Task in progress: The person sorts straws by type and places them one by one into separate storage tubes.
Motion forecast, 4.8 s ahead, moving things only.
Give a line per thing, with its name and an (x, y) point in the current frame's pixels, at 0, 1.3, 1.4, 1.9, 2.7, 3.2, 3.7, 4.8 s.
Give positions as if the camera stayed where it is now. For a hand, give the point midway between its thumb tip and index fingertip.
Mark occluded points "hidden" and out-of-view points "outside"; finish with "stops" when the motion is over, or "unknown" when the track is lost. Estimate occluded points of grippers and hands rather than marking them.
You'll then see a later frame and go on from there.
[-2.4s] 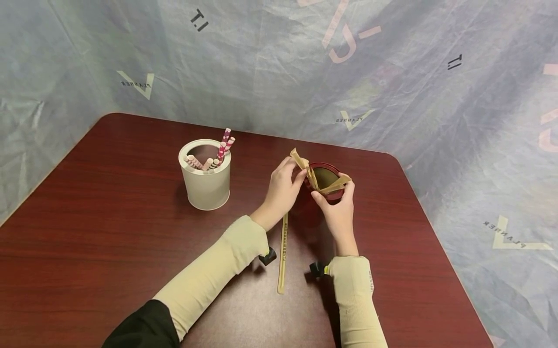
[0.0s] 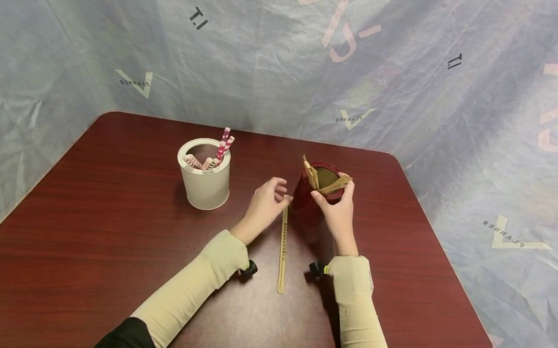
brown paper-wrapped straw: (283, 246) (284, 245) (283, 245) (278, 241) (273, 226) (273, 197) (266, 165) (273, 140)
left hand: (290, 191) (287, 213) (287, 213) (284, 215) (279, 200) (276, 179) (266, 156) (275, 136)

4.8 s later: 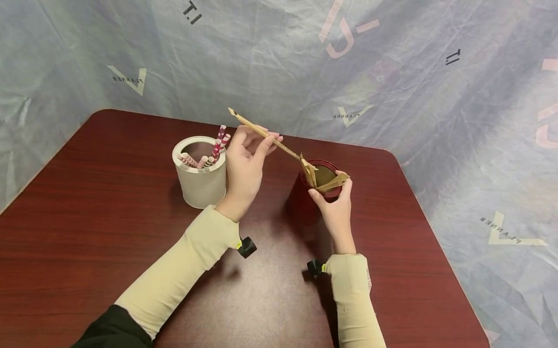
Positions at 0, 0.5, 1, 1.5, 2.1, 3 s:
brown paper-wrapped straw: (269, 138) (285, 150) (299, 157) (304, 163) (310, 166) (307, 168)
left hand: (271, 134) (285, 143) (301, 157) (307, 165) (308, 162) unknown

